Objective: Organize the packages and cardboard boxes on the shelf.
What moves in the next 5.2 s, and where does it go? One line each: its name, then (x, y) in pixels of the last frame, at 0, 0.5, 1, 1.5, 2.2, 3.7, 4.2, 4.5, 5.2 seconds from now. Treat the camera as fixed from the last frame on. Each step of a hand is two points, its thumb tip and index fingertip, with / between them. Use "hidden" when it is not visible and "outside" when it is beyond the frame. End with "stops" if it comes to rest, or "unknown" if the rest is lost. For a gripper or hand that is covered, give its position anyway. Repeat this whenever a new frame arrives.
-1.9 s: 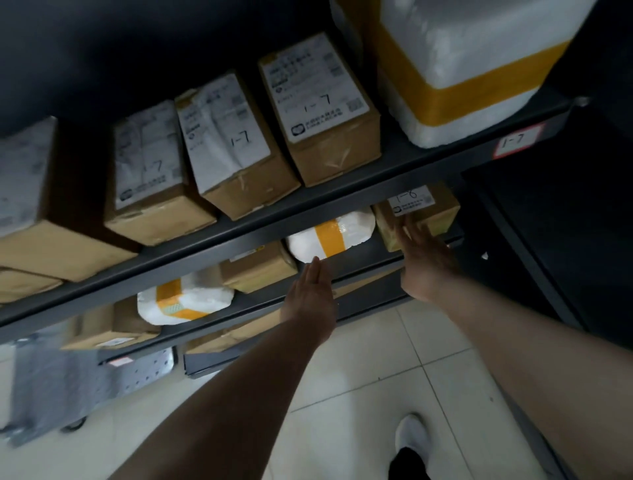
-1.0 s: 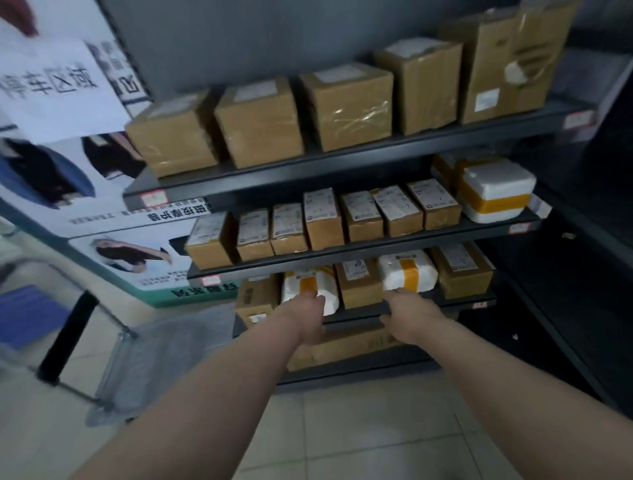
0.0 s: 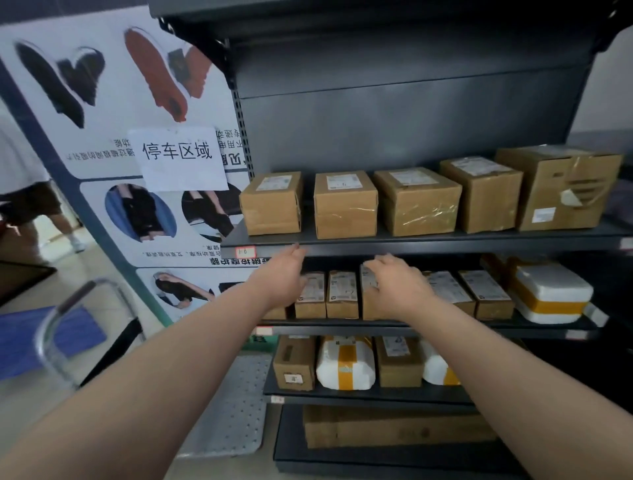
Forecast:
brown cardboard box with label: (345, 203) (345, 203) (345, 203) (345, 203) (324, 203) stops
cardboard box with shiny tape: (418, 200) (418, 200) (418, 200) (418, 200) (418, 200) (399, 199) (390, 198) stops
narrow tall cardboard box: (483, 193) (483, 193) (483, 193) (483, 193) (483, 193) (446, 197) (439, 198) (445, 197) (442, 193)
large printed cardboard box: (559, 188) (559, 188) (559, 188) (559, 188) (559, 188) (559, 188) (559, 188) (559, 188) (537, 189)
left hand: (305, 274)/(304, 240) (252, 219)/(250, 193) (243, 206)/(252, 190) (242, 204)/(243, 196) (265, 205)/(277, 185) (391, 204)/(398, 180) (387, 202)/(390, 175) (440, 183)/(442, 154) (533, 171)/(530, 156)
right hand: (367, 285)/(364, 256) (310, 210)/(302, 183) (293, 205)/(291, 186) (286, 203)/(286, 183) (308, 211)/(305, 181) (441, 193)/(441, 168) (434, 195)/(435, 166) (482, 189)/(490, 155) (581, 178)/(578, 150)

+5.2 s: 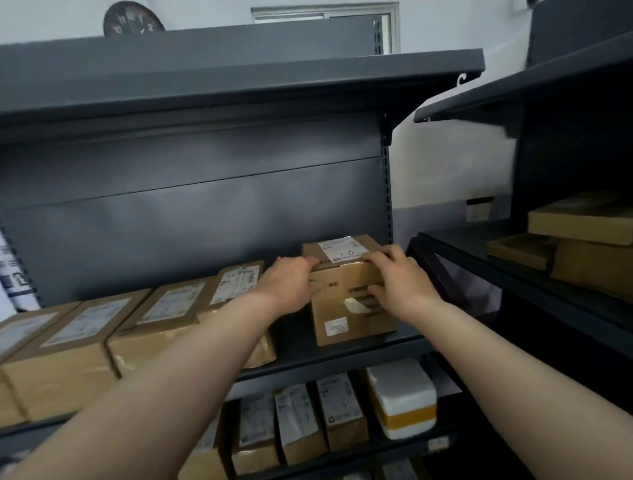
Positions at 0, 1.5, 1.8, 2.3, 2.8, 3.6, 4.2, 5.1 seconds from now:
large printed cardboard box: (348, 289) (310, 300) stops
small labeled carton: (155, 456) (155, 456) (155, 456) (155, 456) (144, 459) (141, 439) (141, 462) (141, 462)
taller small labeled carton: (205, 450) (205, 450) (205, 450) (202, 439) (189, 444) (185, 450) stops
small carton marked 1-7: (255, 433) (255, 433) (255, 433) (255, 433) (255, 433) (246, 430) (257, 428) (233, 435)
small carton with loose label: (300, 424) (300, 424) (300, 424) (300, 424) (300, 424) (300, 424) (294, 420) (273, 420)
left hand: (322, 281)/(323, 260) (249, 468)/(265, 434) outside outside/(35, 470) outside/(44, 471) (143, 465)/(169, 419) (230, 457)/(262, 421) (270, 458)/(291, 420)
right hand: (371, 283)/(364, 251) (315, 459)/(310, 428) outside/(217, 454) outside/(174, 428) outside/(163, 442) (242, 476)/(239, 429) (307, 452)/(292, 413) (344, 445)/(332, 405)

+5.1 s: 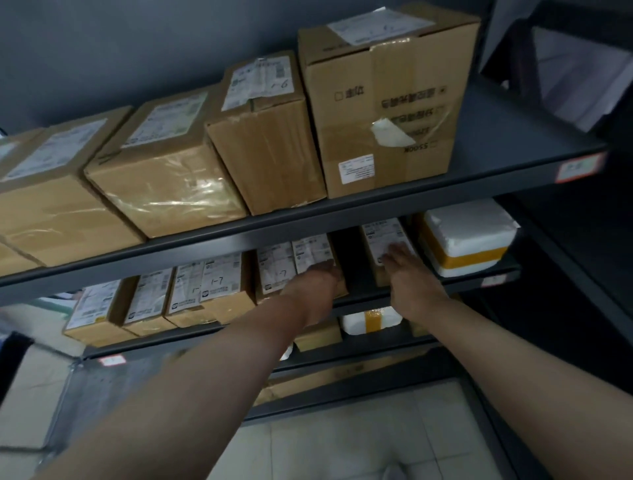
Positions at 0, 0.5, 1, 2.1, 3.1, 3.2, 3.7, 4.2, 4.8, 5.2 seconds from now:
small carton marked 1-7: (388, 247) (356, 258) (354, 245) (358, 254) (368, 279) stops
large white foam box with yellow tape: (468, 236) (468, 236) (468, 229) (422, 249) stops
small foam box with crossed yellow tape: (263, 344) (263, 344) (263, 344) (263, 344) (263, 344) (263, 344) (256, 337) (250, 340) (251, 343) (261, 342)
small brown box with white label: (318, 336) (318, 336) (318, 336) (318, 336) (318, 336) (318, 336) (318, 336) (318, 336) (318, 336) (316, 323)
left hand: (318, 293)/(336, 260) (311, 300)/(335, 257) (382, 271)/(392, 232) (359, 290)/(370, 265) (188, 443)/(194, 423) (194, 430)/(200, 410) (188, 387)/(196, 347) (189, 386)/(201, 343) (270, 363)/(271, 326) (313, 341)/(322, 307)
right hand: (395, 282)/(382, 247) (375, 290)/(357, 253) (447, 277)/(443, 223) (431, 312)/(430, 281) (278, 422)/(269, 392) (273, 407)/(263, 377) (253, 366)/(241, 336) (256, 365)/(241, 338) (324, 366)/(319, 329) (370, 327)/(362, 292)

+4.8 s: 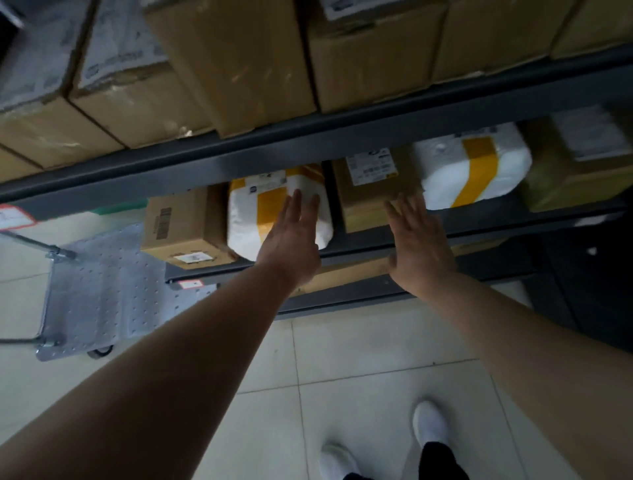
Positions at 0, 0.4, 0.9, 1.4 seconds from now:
small foam box with crossed yellow tape: (277, 211) (295, 207) stops
small brown box with white label: (378, 188) (375, 189) (360, 197) (364, 196)
small foam box with yellow stripe: (472, 166) (465, 169) (454, 181) (452, 182)
left hand: (308, 244)/(309, 186) (375, 215)/(393, 160) (356, 228)/(382, 174) (377, 217)/(401, 156)
right hand: (392, 251)/(389, 193) (471, 193)/(468, 132) (461, 207)/(446, 149) (483, 217)/(491, 144)

